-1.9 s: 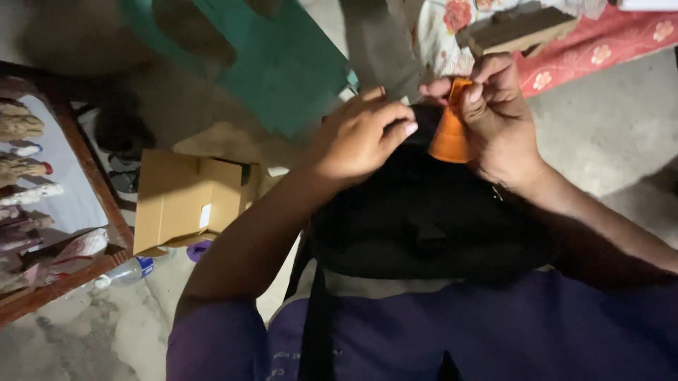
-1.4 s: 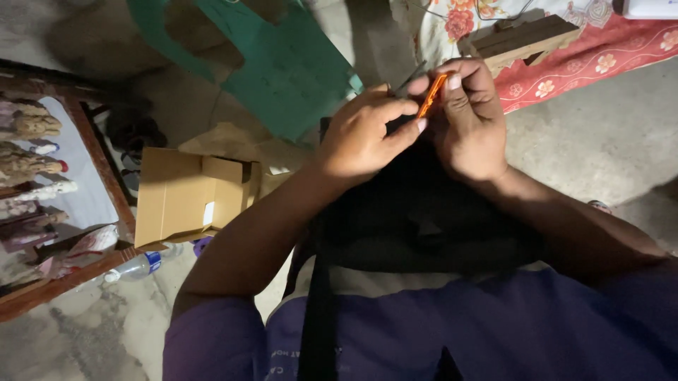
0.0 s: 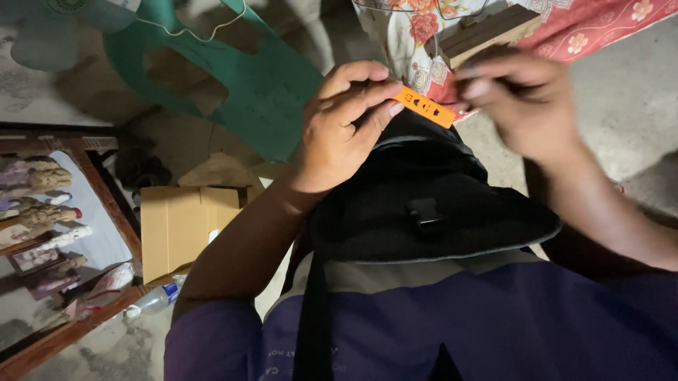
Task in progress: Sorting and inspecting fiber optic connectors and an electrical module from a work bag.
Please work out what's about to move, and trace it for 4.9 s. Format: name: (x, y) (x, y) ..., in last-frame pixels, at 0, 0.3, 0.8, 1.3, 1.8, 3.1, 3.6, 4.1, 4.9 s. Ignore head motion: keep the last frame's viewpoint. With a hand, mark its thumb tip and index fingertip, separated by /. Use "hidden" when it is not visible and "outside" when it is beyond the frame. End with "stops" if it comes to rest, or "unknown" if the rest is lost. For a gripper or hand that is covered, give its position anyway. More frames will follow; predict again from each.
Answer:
orange cable stripper: (422, 106) (401, 98) (374, 83) (394, 92) (396, 71) (271, 68) (307, 76) (342, 30) (337, 27)
thin black fiber optic cable: (436, 48) (448, 52) (445, 52) (405, 63) (441, 18) hidden (482, 59) (530, 49) (520, 46)
left hand: (399, 107)/(398, 85) (392, 102)/(383, 57) (369, 87)/(375, 43) (376, 90)/(409, 98) (384, 113)/(381, 61) (280, 94)/(277, 58) (301, 98)/(320, 64) (332, 58)/(354, 23) (327, 52)/(347, 20)
right hand: (470, 89)/(464, 84) (427, 109)/(420, 97) (442, 84)/(437, 72) (412, 77)/(412, 60) (440, 43)/(432, 34) unknown

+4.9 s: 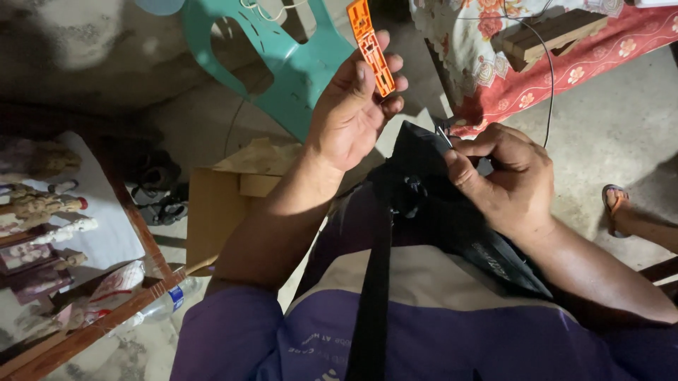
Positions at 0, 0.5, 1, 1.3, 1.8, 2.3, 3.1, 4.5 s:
orange cable stripper: (371, 49) (370, 47) (371, 50) (371, 49) (376, 50) (390, 70) (372, 91) (360, 90)
thin black fiber optic cable: (552, 85) (548, 77) (556, 75) (560, 76) (563, 80) (553, 84) (525, 66) (535, 63)
left hand: (360, 72)/(380, 42) (359, 70)/(379, 39) (362, 71)/(380, 43) (362, 69)/(380, 42) (368, 70)/(385, 41) (381, 88)/(398, 63) (371, 108)/(382, 86) (377, 98)/(378, 88)
right hand: (450, 158)/(461, 153) (449, 153)/(459, 149) (448, 153)/(457, 148) (450, 155)/(458, 149) (450, 154)/(462, 151) (441, 147)/(451, 140) (405, 127)/(409, 123) (386, 108)/(380, 111)

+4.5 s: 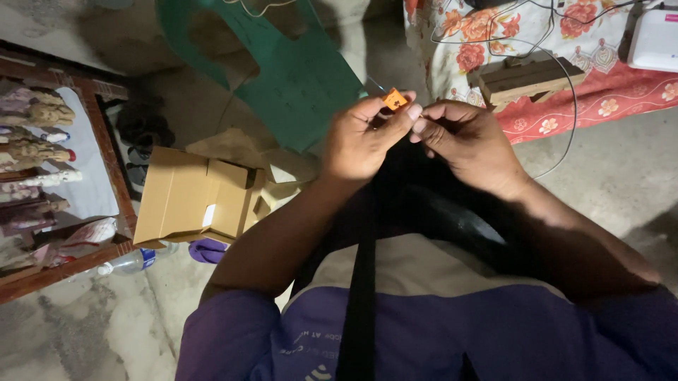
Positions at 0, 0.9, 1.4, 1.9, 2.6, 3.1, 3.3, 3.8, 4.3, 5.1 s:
orange cable stripper: (395, 102) (378, 97) (368, 95) (291, 31) (363, 93) (345, 78) (336, 72) (341, 57) (352, 46) (526, 119)
thin black fiber optic cable: (575, 109) (568, 109) (570, 107) (571, 110) (572, 108) (571, 108) (572, 107) (569, 114) (594, 131) (619, 218)
left hand: (412, 113)/(413, 103) outside/(256, 5) (408, 106)/(382, 102) (349, 31)/(320, 39) (405, 102)/(381, 98) (337, 40)/(324, 39) (372, 77)/(353, 54) (396, 72)/(367, 35) (331, 18)/(360, 39) (500, 122)/(501, 116)
right hand: (420, 124)/(412, 126) (428, 137)/(434, 137) (433, 133)/(437, 132) (435, 134)/(440, 134) (434, 134)/(439, 132) (435, 136)/(441, 135) (436, 135)/(443, 134) (439, 136)/(445, 135) (462, 135)/(465, 136) (537, 225)/(533, 227)

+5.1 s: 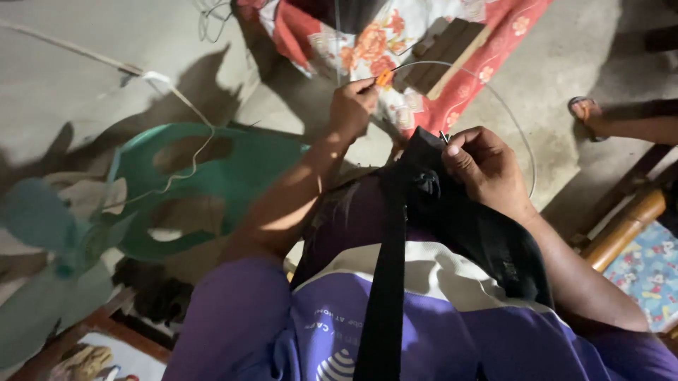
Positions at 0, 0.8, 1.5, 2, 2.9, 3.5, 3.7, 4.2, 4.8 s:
orange cable stripper: (383, 78) (425, 110) (383, 92) (427, 59) outside outside outside hidden hidden
thin black fiber optic cable: (496, 95) (439, 34) (443, 24) (449, 7) (474, 2) (462, 11) (463, 16) (520, 42) (472, 14)
left hand: (378, 89)/(377, 83) (403, 121)/(406, 107) (377, 116)/(370, 101) (389, 79)/(388, 75) outside (475, 174)/(496, 126) (432, 197)/(458, 193) (388, 295)/(411, 285) (430, 203)/(412, 190)
right hand: (450, 149)/(452, 151) (427, 116)/(420, 93) (388, 86)/(381, 78) (427, 64)/(442, 44) (483, 64)/(486, 54) (513, 42)/(493, 45) (509, 49)/(481, 54) (440, 163)/(419, 119) (438, 74)/(448, 74)

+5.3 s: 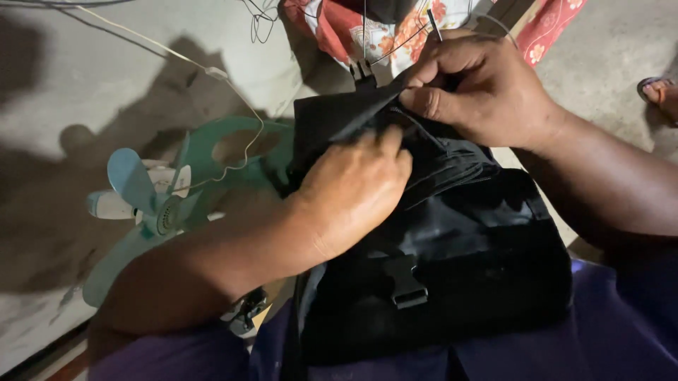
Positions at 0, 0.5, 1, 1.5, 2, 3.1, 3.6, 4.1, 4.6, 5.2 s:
thin black fiber optic cable: (498, 23) (513, 30) (529, 40) (531, 47) (522, 47) (525, 49) (519, 34) (511, 23) (495, 8) outside
green and white fiber connector: hidden hidden hidden (395, 159) (386, 184) (378, 180) (386, 156) (395, 141) (403, 129) (418, 135)
small clear plastic packet: hidden hidden (400, 141) (401, 157) (394, 190) (384, 187) (406, 168) (401, 167) (413, 154) (436, 152)
left hand: (384, 169)/(383, 159) (371, 146)/(379, 133) (382, 155)/(383, 143) (391, 169)/(381, 156) (394, 152)/(381, 154) (381, 148)/(382, 145) (401, 178)/(383, 151) (402, 154)/(391, 145) (407, 147)/(390, 152) (429, 143)/(413, 151)
right hand: (409, 99)/(419, 96) (409, 107)/(415, 101) (413, 114)/(418, 107) (415, 120)/(421, 111) (419, 110)/(426, 102) (424, 111)/(433, 106) (432, 148)/(432, 121) (415, 138)/(409, 123) (423, 132)/(412, 116) (436, 129)/(417, 115)

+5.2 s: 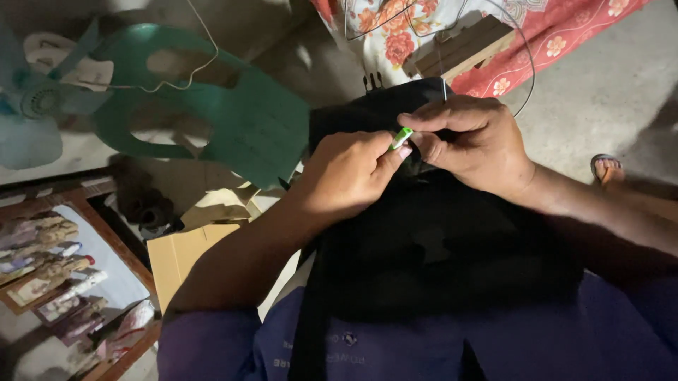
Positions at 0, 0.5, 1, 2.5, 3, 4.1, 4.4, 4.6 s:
thin black fiber optic cable: (527, 44) (532, 48) (523, 58) (548, 79) (534, 71) (537, 67) (551, 71) (541, 73)
green and white fiber connector: (400, 139) (389, 142) (387, 155) (385, 149) (393, 152) (390, 130) (393, 122) (393, 125)
small clear plastic packet: (411, 161) (394, 159) (391, 168) (388, 162) (400, 160) (398, 149) stops
left hand: (408, 151)/(391, 152) (386, 155)/(381, 148) (383, 166)/(369, 160) (385, 180)/(375, 161) (393, 161)/(391, 146) (377, 136)/(386, 137) (381, 136)/(402, 111) (383, 140)/(401, 122)
right hand: (419, 139)/(407, 120) (405, 149)/(397, 129) (400, 162)/(390, 145) (406, 170)/(398, 154) (412, 166)/(409, 145) (407, 134)/(414, 117) (414, 128)/(412, 102) (411, 128)/(409, 100)

